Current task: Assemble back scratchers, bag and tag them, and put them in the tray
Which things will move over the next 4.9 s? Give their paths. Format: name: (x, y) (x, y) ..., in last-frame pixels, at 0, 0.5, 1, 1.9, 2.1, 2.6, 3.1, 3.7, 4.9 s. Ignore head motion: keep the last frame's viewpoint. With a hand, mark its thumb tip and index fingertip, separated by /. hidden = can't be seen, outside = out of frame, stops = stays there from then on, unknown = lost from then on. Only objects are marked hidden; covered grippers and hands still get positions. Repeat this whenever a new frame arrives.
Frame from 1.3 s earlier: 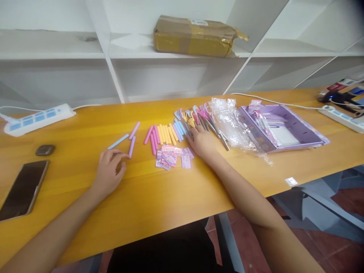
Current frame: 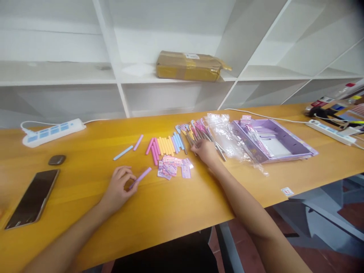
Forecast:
purple handle grip: (142, 176) (137, 172) (143, 177) (146, 182) (146, 182) (146, 183) (144, 182) (146, 182) (137, 177)
telescopic scratcher rod with purple claw: (193, 138) (179, 133) (176, 151) (175, 162) (176, 161) (176, 163) (175, 162) (175, 162) (163, 164)
left hand: (136, 181)/(136, 182) (133, 177)/(134, 179) (138, 182)/(137, 187) (141, 188)/(139, 190) (141, 188)/(140, 190) (141, 188)/(140, 191) (142, 187)/(139, 186) (141, 188)/(142, 194) (135, 180)/(140, 177)
right hand: (193, 147)/(196, 147) (188, 146)/(191, 151) (166, 160)/(164, 164) (167, 163)/(163, 169) (167, 164)/(163, 169) (167, 167)/(162, 171) (165, 163)/(167, 163) (164, 166)/(164, 166) (176, 152)/(168, 158)

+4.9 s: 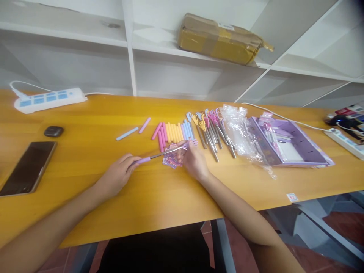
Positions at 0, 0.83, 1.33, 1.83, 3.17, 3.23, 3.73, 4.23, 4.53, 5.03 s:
purple handle grip: (141, 162) (146, 168) (148, 171) (148, 170) (143, 165) (142, 164) (141, 163) (141, 161) (143, 164) (138, 171)
telescopic scratcher rod with purple claw: (172, 151) (169, 157) (168, 161) (169, 159) (212, 151) (209, 151) (205, 150) (178, 141) (160, 154) (152, 156)
left hand: (139, 164)/(144, 161) (141, 170)/(145, 173) (146, 173)/(143, 183) (146, 172)/(146, 179) (138, 168)/(142, 167) (136, 166)/(141, 166) (134, 166)/(141, 163) (135, 163)/(134, 174) (139, 167)/(132, 180) (143, 173)/(137, 180)
right hand: (189, 140)/(178, 146) (181, 148)/(168, 155) (176, 155)/(162, 162) (180, 150)/(173, 166) (283, 133)/(274, 134) (278, 135)/(269, 135) (269, 133)/(259, 133) (206, 117)/(191, 126) (172, 138)/(156, 147) (157, 142)/(146, 153)

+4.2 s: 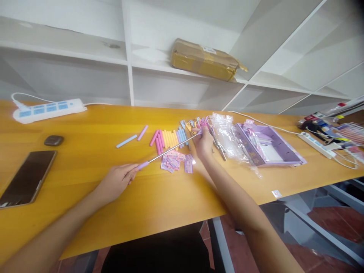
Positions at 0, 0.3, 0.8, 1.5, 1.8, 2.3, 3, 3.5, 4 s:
purple handle grip: (142, 166) (144, 170) (139, 176) (143, 178) (144, 179) (145, 183) (141, 180) (139, 174) (141, 179)
telescopic scratcher rod with purple claw: (175, 146) (159, 159) (152, 162) (163, 164) (188, 157) (215, 156) (201, 153) (149, 163) (152, 167)
left hand: (137, 168)/(135, 180) (140, 172)/(134, 185) (145, 178)/(138, 185) (146, 180)/(139, 193) (146, 183)/(136, 195) (146, 184)/(136, 195) (145, 180)/(133, 192) (142, 174)/(134, 190) (145, 180)/(136, 195)
right hand: (199, 125)/(186, 133) (170, 144)/(156, 153) (157, 148)/(147, 158) (178, 147)/(166, 155) (231, 129)/(222, 131) (282, 125)/(273, 127) (256, 126)/(247, 127) (163, 142)/(149, 154) (158, 152)/(150, 167)

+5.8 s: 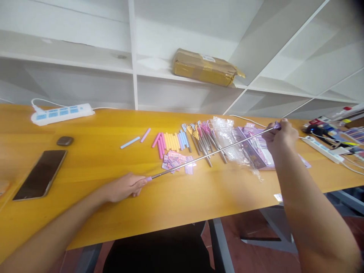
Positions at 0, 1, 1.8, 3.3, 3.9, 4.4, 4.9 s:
purple handle grip: (146, 180) (144, 181) (144, 178) (141, 171) stops
telescopic scratcher rod with purple claw: (214, 152) (205, 154) (180, 152) (154, 161) (156, 161) stops
left hand: (148, 181)/(139, 194) (147, 181)/(138, 195) (147, 177)/(139, 192) (143, 172)/(138, 187) (145, 172)/(136, 187) stops

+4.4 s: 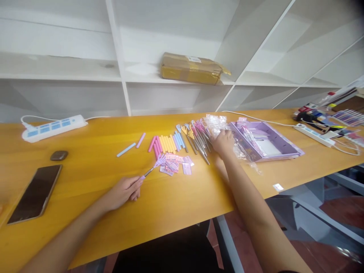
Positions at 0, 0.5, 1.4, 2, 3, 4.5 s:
purple handle grip: (141, 179) (141, 179) (138, 178) (132, 179) (161, 179) (160, 182)
telescopic scratcher rod with purple claw: (154, 168) (154, 168) (150, 163) (144, 157) (146, 170) (141, 177)
clear plastic bag: hidden (223, 135) (160, 168) (126, 159) (107, 163) (127, 172)
left hand: (143, 180)/(136, 195) (144, 181)/(137, 194) (141, 181)/(145, 179) (144, 182)/(143, 187) (117, 162)/(117, 165) (142, 181)/(141, 177)
right hand: (213, 136)/(219, 132) (219, 139)/(229, 136) (148, 164)/(159, 141) (145, 161)/(147, 154) (155, 176)/(156, 182) (154, 183)/(149, 170)

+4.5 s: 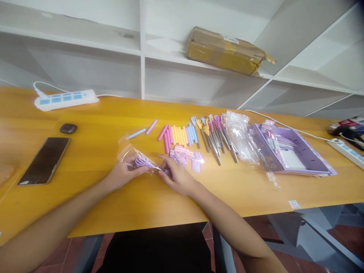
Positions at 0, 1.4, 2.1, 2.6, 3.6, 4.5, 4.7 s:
purple handle grip: (167, 173) (152, 165) (149, 160) (144, 165) (142, 162) (143, 162) (145, 165)
telescopic scratcher rod with purple claw: (148, 165) (127, 152) (120, 145) (119, 146) (124, 141) (126, 139) (128, 142)
clear plastic bag: (134, 156) (104, 139) (101, 136) (119, 145) (126, 147) stops
left hand: (148, 168)/(147, 164) (141, 157)/(142, 158) (135, 148)/(136, 150) (151, 170)/(152, 173) (147, 167)/(150, 167) (150, 169)/(151, 168) (152, 175)/(153, 174)
right hand: (161, 172)/(156, 158) (159, 170)/(156, 168) (163, 168)/(161, 172) (156, 175)/(160, 175) (160, 176)/(157, 171) (159, 180)/(157, 178) (158, 178)/(156, 177)

